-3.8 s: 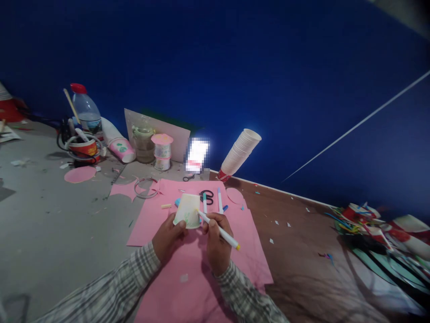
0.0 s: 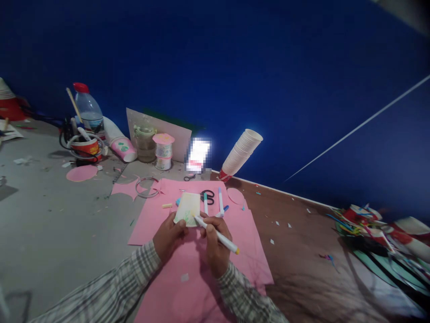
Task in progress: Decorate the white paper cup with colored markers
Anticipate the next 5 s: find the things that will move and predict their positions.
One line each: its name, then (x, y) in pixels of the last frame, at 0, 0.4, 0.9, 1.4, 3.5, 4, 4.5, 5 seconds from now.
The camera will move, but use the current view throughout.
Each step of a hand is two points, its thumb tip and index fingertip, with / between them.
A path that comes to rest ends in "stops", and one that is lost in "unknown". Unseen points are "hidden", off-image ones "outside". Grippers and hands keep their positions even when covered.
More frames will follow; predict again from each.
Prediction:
white paper cup: (188, 209) (188, 209) (189, 209) (197, 220) (192, 216) (195, 218) (197, 222) (200, 218)
white marker with yellow end: (217, 234) (220, 231) (224, 231) (219, 217) (223, 231) (216, 222) (219, 218) (221, 219)
yellow marker cap: hidden hidden hidden (191, 240) hidden hidden (178, 220) (173, 214)
left hand: (185, 220)/(186, 219) (185, 220)/(186, 219) (183, 220)/(186, 220) (183, 222)/(194, 233) (194, 234)/(186, 214) (196, 243)/(185, 215) (175, 213)/(186, 212) (175, 215)/(177, 204)
right hand: (210, 225)/(205, 221) (213, 222)/(207, 220) (221, 221)/(214, 213) (214, 211)/(211, 201) (218, 219)/(218, 206) (203, 220)/(213, 203) (211, 223)/(214, 205) (212, 219)/(216, 203)

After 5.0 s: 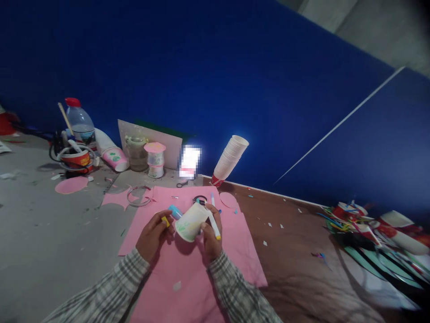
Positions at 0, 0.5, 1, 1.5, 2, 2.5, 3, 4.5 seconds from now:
white paper cup: (191, 223) (193, 217) (176, 235) (175, 233) (175, 233) (175, 233) (175, 233) (182, 219)
white marker with yellow end: (213, 223) (210, 225) (193, 239) (202, 244) (202, 242) (195, 244) (200, 229) (215, 235)
yellow marker cap: (165, 221) (171, 222) (159, 214) (159, 214) (164, 227) (167, 232) (156, 215) hidden
left hand: (167, 221)/(170, 211) (172, 224)/(173, 214) (157, 211)/(158, 206) (158, 213)/(163, 205) (160, 218)/(166, 225) (163, 223)/(171, 230) (156, 213)/(159, 207) (177, 229)/(179, 217)
right hand: (204, 223)/(208, 207) (200, 222)/(209, 204) (182, 244)/(181, 223) (195, 236)/(191, 225) (192, 237)/(187, 235) (187, 241)/(182, 239) (186, 229)/(193, 209) (213, 228)/(206, 217)

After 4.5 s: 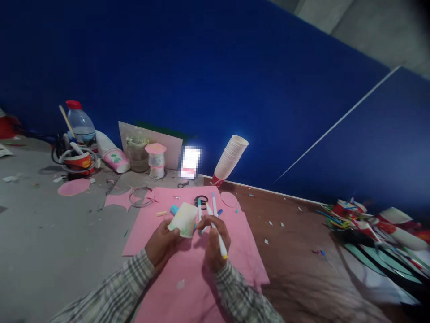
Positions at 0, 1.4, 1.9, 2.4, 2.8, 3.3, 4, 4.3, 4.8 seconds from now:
white marker with yellow end: (218, 235) (204, 243) (204, 244) (205, 242) stops
right hand: (215, 228)/(208, 217) (194, 233)/(192, 228) stops

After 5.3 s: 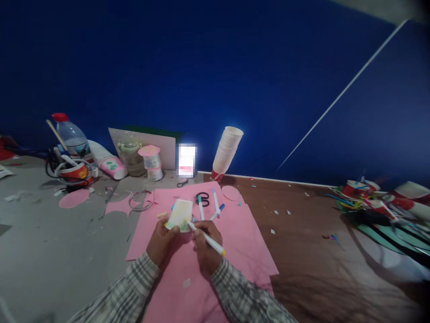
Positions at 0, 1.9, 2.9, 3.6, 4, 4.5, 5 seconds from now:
left hand: (179, 227)/(175, 217) (179, 228)/(174, 215) (178, 226)/(174, 216) (171, 221)/(181, 212) (173, 226)/(182, 212) (177, 228)/(185, 216) (172, 225)/(181, 216)

